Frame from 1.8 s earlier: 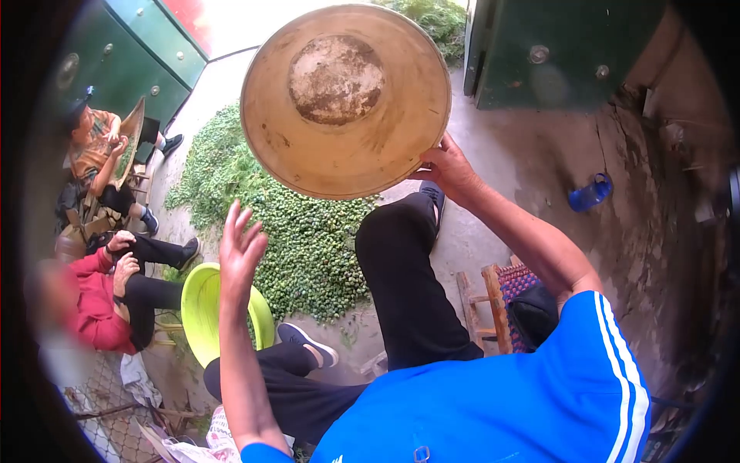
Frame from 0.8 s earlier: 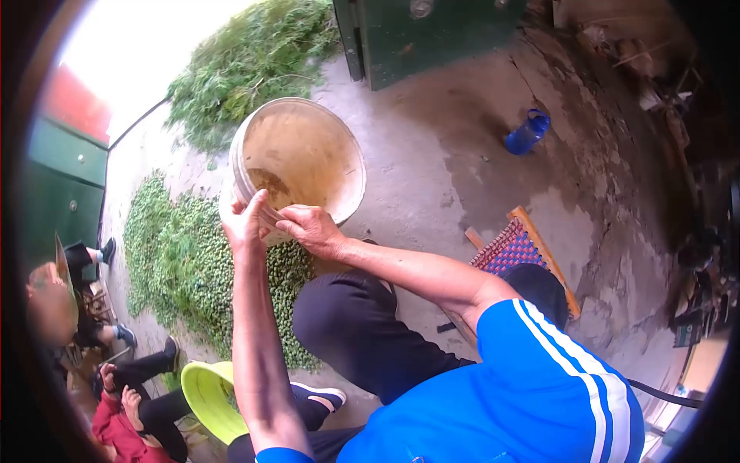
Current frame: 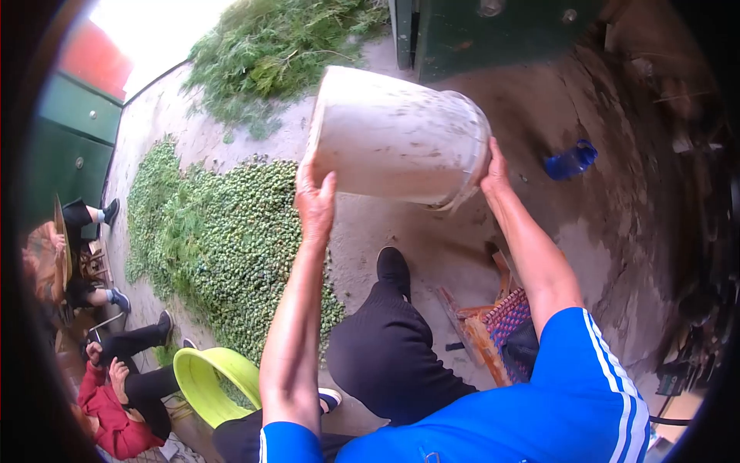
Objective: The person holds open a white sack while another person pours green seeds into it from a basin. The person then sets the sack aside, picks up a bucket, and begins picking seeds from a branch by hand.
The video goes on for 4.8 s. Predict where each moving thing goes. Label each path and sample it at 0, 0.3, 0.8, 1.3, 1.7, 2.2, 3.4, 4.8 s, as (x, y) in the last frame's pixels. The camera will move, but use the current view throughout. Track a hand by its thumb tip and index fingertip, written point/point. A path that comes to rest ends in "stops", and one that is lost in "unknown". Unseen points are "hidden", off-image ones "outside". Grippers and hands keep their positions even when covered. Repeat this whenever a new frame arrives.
white plastic bucket: (399, 139) (415, 129) (407, 132) (339, 157) (208, 212) (201, 264) (90, 321) (115, 289)
left hand: (331, 174)/(316, 149) (389, 167)/(385, 134) (394, 170)/(393, 136) (271, 248)/(251, 234) (177, 321)/(197, 293) (216, 341)/(220, 314) (90, 349)/(96, 339) outside
right hand: (492, 138)/(480, 140) (503, 172)/(490, 166) (485, 181)/(475, 168) (426, 121)/(415, 121) (225, 284)/(228, 282) (242, 325)/(224, 331) (264, 411)/(264, 403) outside/(254, 459)

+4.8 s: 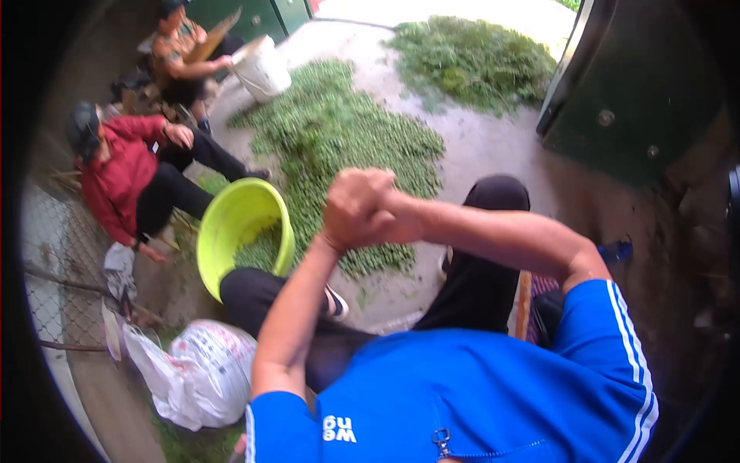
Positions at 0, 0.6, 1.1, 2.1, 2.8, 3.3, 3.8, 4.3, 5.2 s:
handful of green seeds with sprigs: hidden hidden hidden hidden hidden hidden (386, 209) (352, 170) (364, 137)
left hand: (392, 205)/(386, 173) (351, 247)/(349, 244) (361, 295)/(356, 290) (367, 266)/(367, 265) (349, 227)/(342, 227) (409, 211)/(415, 199) (389, 217)/(393, 216) (359, 162)/(359, 159) (352, 128)/(355, 119)
right hand: (358, 214)/(343, 206) (389, 139)/(383, 142) (379, 144)/(375, 149) (392, 129)/(383, 136) (398, 124)/(390, 130) (414, 110)/(405, 117) (418, 111)/(410, 117) (387, 140)/(381, 145) (372, 119)/(355, 118)

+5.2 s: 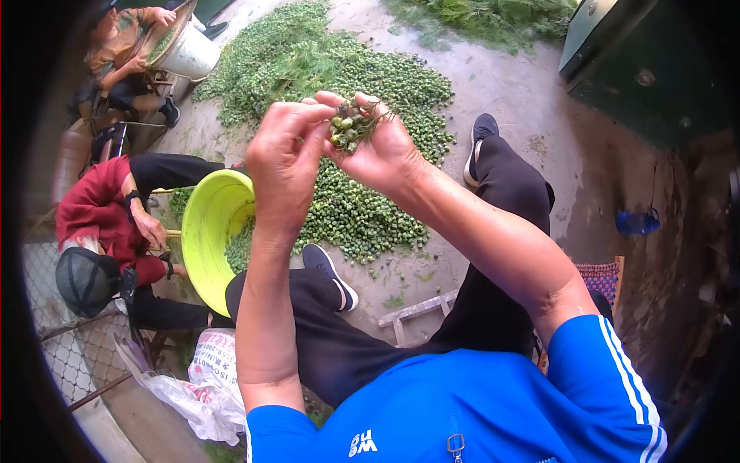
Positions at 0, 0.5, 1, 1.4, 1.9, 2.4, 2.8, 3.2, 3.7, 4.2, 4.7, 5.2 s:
handful of green seeds with sprigs: (350, 127) (343, 139) (351, 139) (347, 143) (336, 154) (334, 169) (333, 202) (348, 179) (353, 177) (362, 181) (384, 155) (376, 165)
left hand: (326, 126)/(329, 110) (317, 138)/(316, 125) (337, 157)/(329, 134) (333, 164)/(332, 145) (334, 171)/(338, 157) (216, 206)/(206, 188) (315, 189)/(321, 170) (276, 181)/(283, 169) (318, 193)/(316, 181) (333, 7)/(341, 3) (365, 162)/(371, 136) (351, 175)/(347, 170)
right hand: (362, 93)/(330, 96) (353, 108)/(323, 111) (359, 108)/(321, 112) (354, 114)/(319, 117) (340, 127)/(322, 132) (327, 147)/(306, 170) (316, 179)/(314, 217) (339, 148)/(304, 162) (347, 149)/(311, 155) (361, 153)/(337, 169) (385, 122)/(346, 123) (372, 136)/(336, 137)

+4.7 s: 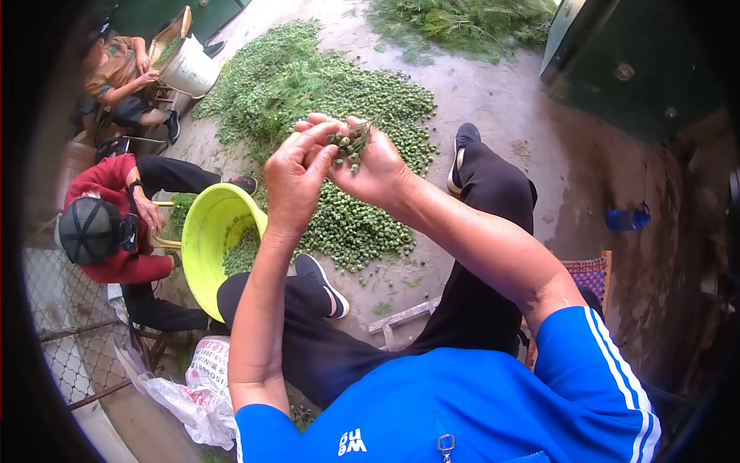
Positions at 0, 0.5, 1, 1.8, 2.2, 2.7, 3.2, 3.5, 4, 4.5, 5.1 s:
handful of green seeds with sprigs: (350, 145) (345, 156) (344, 153) (333, 163) (322, 184) (350, 204) (354, 215) (333, 217) (337, 214) (340, 184) (331, 211)
left hand: (331, 149)/(335, 126) (322, 163)/(319, 159) (305, 171)/(314, 169) (271, 190)/(275, 189) (225, 205)/(230, 204) (266, 245)/(268, 239) (204, 250)/(203, 244) (211, 231)/(214, 218) (322, 224)/(320, 215) (304, 234)/(312, 219) (305, 205)/(324, 186)
right hand: (351, 118)/(316, 118) (341, 131)/(310, 132) (341, 130)/(308, 131) (333, 138)/(303, 143) (309, 165)/(292, 171) (331, 178)/(320, 202) (339, 193)/(331, 211) (321, 196)/(310, 211) (327, 194)/(313, 206) (348, 148)/(310, 165) (332, 176)/(326, 172)

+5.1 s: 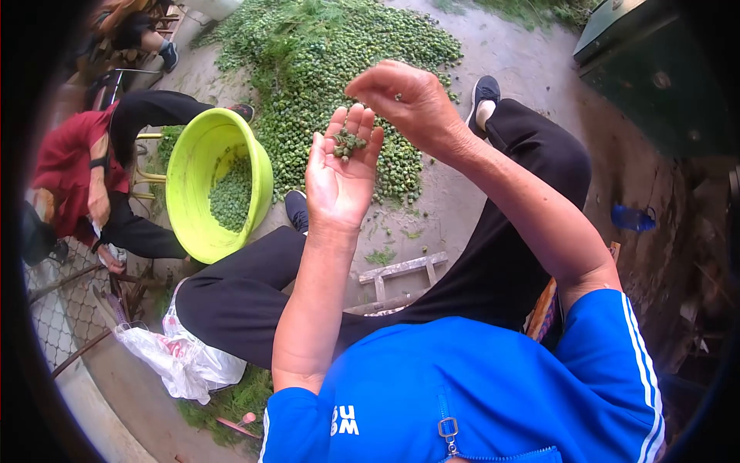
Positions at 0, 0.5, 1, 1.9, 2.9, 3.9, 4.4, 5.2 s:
handful of green seeds with sprigs: (347, 144) (360, 156) (370, 161) (230, 191) hidden hidden hidden hidden
handful of green seeds with sprigs: hidden hidden hidden hidden (366, 161) (378, 138) (377, 155) (363, 171)
left hand: (316, 133)/(343, 112) (325, 137)/(364, 127) (339, 135)/(381, 132) (198, 194)/(214, 177) (372, 163)/(372, 156) (317, 147)/(314, 130) (359, 148)/(376, 142) (345, 154)/(365, 140)
right hand: (361, 98)/(353, 93) (358, 135)/(360, 133) (382, 146)/(382, 141) (462, 39)/(446, 36) (465, 34)/(448, 32) (400, 106)/(365, 98) (388, 137)/(358, 133) (503, 64)/(466, 49)

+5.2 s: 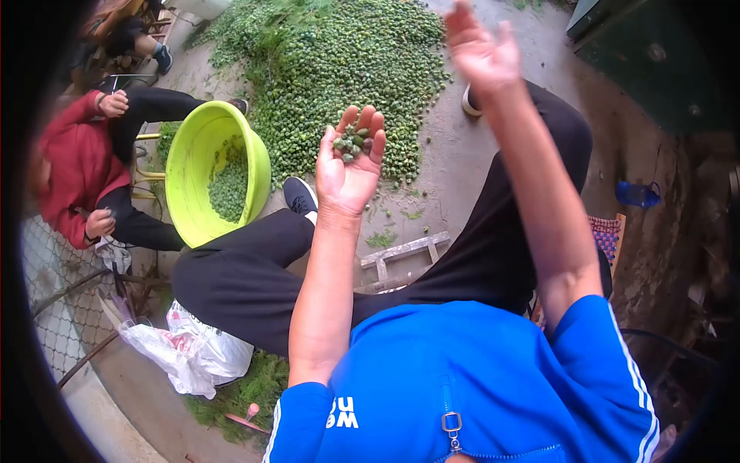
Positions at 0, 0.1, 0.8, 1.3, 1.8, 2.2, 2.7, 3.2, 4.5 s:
handful of green seeds with sprigs: (351, 142) (350, 138) (346, 131) (360, 140) (358, 142) (364, 142) (353, 142) (236, 155) hidden
left hand: (333, 127)/(352, 112) (329, 124)/(352, 101) (319, 123)/(345, 95) (339, 124)/(362, 110) (340, 123)/(364, 110) (356, 126)/(360, 118) (348, 128)/(346, 120) (224, 144)/(232, 135) (362, 152)/(351, 136)
right hand: (485, 29)/(446, 17) (503, 14)/(472, 6) (370, 112)/(366, 106) (363, 123)/(364, 121) (372, 105)/(369, 106) (372, 104)/(372, 104) (433, 44)/(429, 51) (467, 12)/(459, 11) (393, 9)/(377, 18)

